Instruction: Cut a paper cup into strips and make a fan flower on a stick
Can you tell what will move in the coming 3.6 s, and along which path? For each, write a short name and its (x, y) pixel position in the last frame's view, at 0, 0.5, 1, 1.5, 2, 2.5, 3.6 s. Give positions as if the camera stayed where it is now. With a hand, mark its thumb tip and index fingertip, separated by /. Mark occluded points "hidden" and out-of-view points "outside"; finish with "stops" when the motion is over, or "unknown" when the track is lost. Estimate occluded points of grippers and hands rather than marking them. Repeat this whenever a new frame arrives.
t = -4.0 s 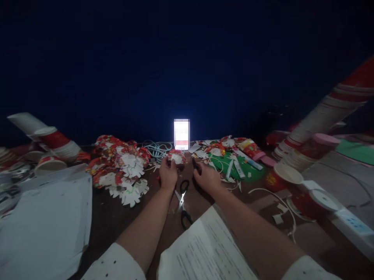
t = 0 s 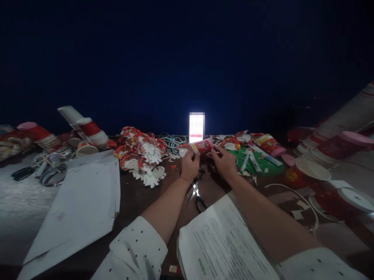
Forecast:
red paper cup with yellow rim: (200, 147) (200, 146) (193, 141) (184, 138) (181, 138) (177, 136) (195, 144)
black-handled scissors: (198, 193) (198, 193) (198, 193) (198, 193) (196, 189) (197, 181) (204, 159)
left hand: (199, 152)/(201, 151) (198, 152)/(199, 156) (194, 150)/(196, 152) (189, 148)/(190, 147) (186, 146)/(188, 149) (180, 145)/(183, 147) (194, 149)/(197, 154)
right hand: (212, 149)/(212, 146) (242, 141)/(238, 142) unknown

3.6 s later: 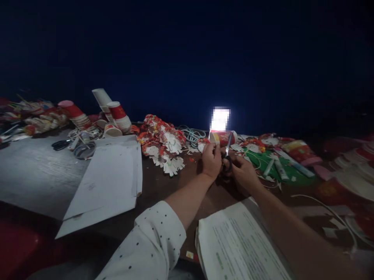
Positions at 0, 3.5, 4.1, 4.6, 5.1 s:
black-handled scissors: (227, 156) (232, 159) (238, 156) (240, 156) (236, 155)
left hand: (218, 145)/(220, 150) (215, 150)/(216, 139) (212, 151)/(215, 138) (207, 148)/(211, 140) (210, 144)/(210, 146)
right hand: (222, 162)/(227, 164) (229, 160)/(224, 158) (235, 154)/(230, 159) (237, 153)/(232, 158) (231, 157)/(229, 158)

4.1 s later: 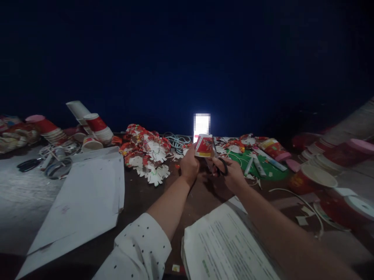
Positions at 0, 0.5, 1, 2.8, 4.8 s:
red paper cup with yellow rim: (204, 146) (202, 147) (202, 145) (200, 137) (208, 145)
black-handled scissors: (217, 159) (219, 159) (216, 158) (206, 166) (213, 162)
left hand: (195, 156)/(198, 143) (191, 153)/(194, 146) (194, 149)/(194, 151) (197, 147)/(197, 150) (206, 153)/(211, 158)
right hand: (214, 158)/(211, 163) (215, 157)/(212, 161) (211, 161)/(211, 162) (201, 172)/(200, 171) (208, 164)/(207, 166)

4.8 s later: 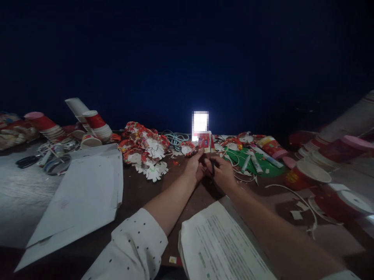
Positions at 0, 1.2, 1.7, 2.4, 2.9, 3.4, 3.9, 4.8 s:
red paper cup with yellow rim: (206, 142) (203, 146) (202, 145) (204, 143) (204, 145) (198, 140) (200, 141) (202, 141)
black-handled scissors: (210, 158) (216, 156) (220, 156) (213, 155) (212, 160) (208, 160) stops
left hand: (204, 150)/(208, 154) (200, 148)/(199, 149) (198, 147)/(199, 147) (199, 148)/(198, 148) (198, 147)/(197, 149) (197, 146)/(195, 148) (199, 146)/(196, 149) (203, 147)/(203, 153)
right hand: (205, 160)/(205, 162) (211, 155)/(215, 158) (219, 150)/(225, 158) (208, 158)/(209, 160) (206, 161)/(206, 157) (202, 164)/(202, 162) (202, 167)/(201, 162) (204, 163)/(202, 160)

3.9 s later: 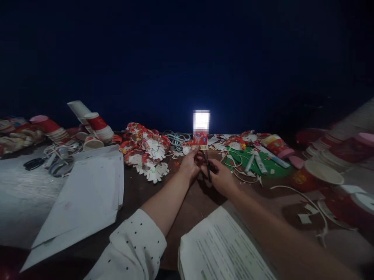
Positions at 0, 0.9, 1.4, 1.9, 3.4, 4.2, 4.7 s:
red paper cup with yellow rim: (200, 141) (203, 141) (203, 141) (208, 143) (201, 139) (205, 141) (207, 141)
left hand: (200, 146)/(197, 149) (204, 147)/(204, 153) (204, 146)/(202, 154) (209, 149)/(209, 156) (202, 147)/(200, 149) (206, 146)/(206, 151) unknown
right hand: (203, 168)/(202, 162) (205, 164)/(203, 161) (205, 164)/(205, 163) (208, 161)/(212, 160) (203, 168)/(207, 166) (207, 166)/(210, 167) (208, 162)/(211, 161)

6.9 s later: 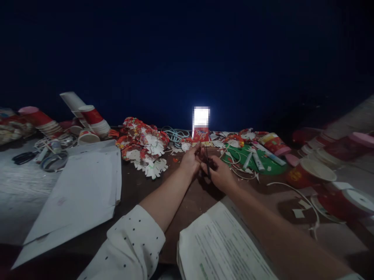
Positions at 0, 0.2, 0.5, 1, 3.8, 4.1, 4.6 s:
red paper cup with yellow rim: (201, 136) (202, 136) (202, 137) (205, 138) (204, 137) (210, 139) (209, 140)
black-handled scissors: (207, 160) (208, 161) (209, 161) (211, 158) (210, 158) (214, 155) (217, 153)
left hand: (200, 143)/(199, 144) (200, 143)/(200, 145) (200, 144)/(200, 145) (206, 145)/(205, 151) (202, 145)/(201, 146) (207, 148)/(210, 149) (207, 147)/(207, 151)
right hand: (203, 164)/(203, 161) (203, 163)/(204, 161) (204, 162)/(204, 162) (205, 159)/(209, 158) (205, 160)/(207, 161) (209, 155)/(209, 154) (210, 152)/(211, 155)

